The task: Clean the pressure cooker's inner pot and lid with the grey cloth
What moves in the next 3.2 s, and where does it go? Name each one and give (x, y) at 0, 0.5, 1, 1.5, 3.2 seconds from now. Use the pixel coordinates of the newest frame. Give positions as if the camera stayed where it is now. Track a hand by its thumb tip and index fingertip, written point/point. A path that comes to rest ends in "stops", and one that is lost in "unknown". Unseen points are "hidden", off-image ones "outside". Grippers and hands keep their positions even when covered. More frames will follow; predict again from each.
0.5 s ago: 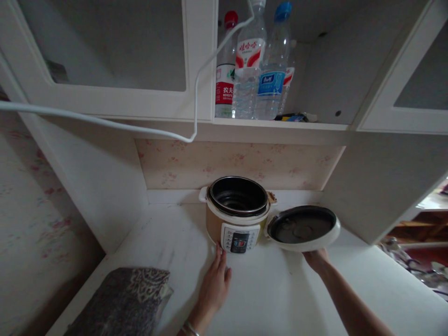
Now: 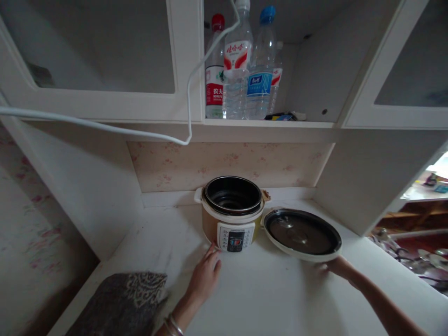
black and copper inner pot: (233, 196) (233, 196) (234, 195) (230, 179) (165, 233)
left hand: (218, 259)/(223, 251) (204, 192)/(204, 197) (213, 198)/(208, 201) (206, 171)/(202, 177) (140, 237)/(135, 246)
right hand: (317, 251)/(312, 241) (334, 210)/(327, 204) (255, 197)/(261, 203) (256, 167)/(256, 175) (176, 247)/(179, 236)

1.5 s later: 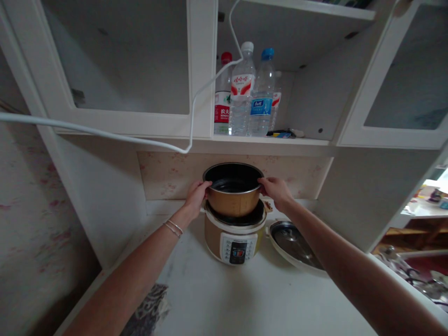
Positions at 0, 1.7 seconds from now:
black and copper inner pot: (233, 189) (169, 242)
left hand: (212, 182)/(208, 187) (145, 244)/(140, 253)
right hand: (258, 179)/(258, 187) (180, 256)/(183, 245)

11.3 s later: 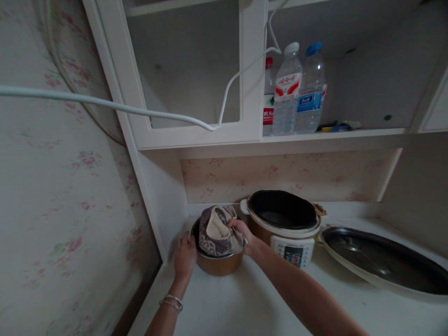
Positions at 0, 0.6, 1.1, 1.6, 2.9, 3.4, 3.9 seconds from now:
black and copper inner pot: (218, 254) (218, 237) (223, 242) (219, 238) (223, 235) stops
grey patterned cloth: (220, 231) (254, 280) (276, 271) (250, 261) stops
left hand: (192, 237)/(192, 232) (251, 285)/(252, 254) (203, 246)/(207, 237) (203, 253)/(204, 249) (212, 250)/(214, 250) (228, 258)/(230, 247) (208, 248)/(209, 247)
right hand: (227, 227)/(220, 233) (257, 268)/(244, 271) (272, 281)/(274, 267) (245, 276)/(245, 260) stops

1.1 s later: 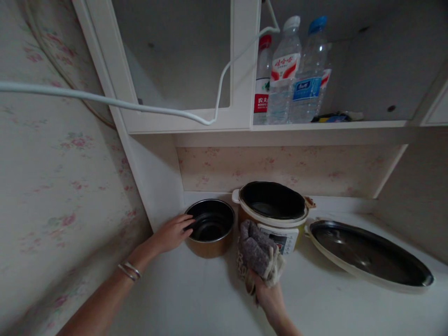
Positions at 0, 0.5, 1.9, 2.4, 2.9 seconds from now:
grey patterned cloth: (258, 256) (237, 246) stops
left hand: (192, 229)/(196, 222) (191, 235)/(193, 232) (200, 234)/(203, 233) (213, 241)/(217, 232) (196, 231)/(198, 231)
right hand: (252, 264)/(257, 253) (230, 259)/(232, 245) stops

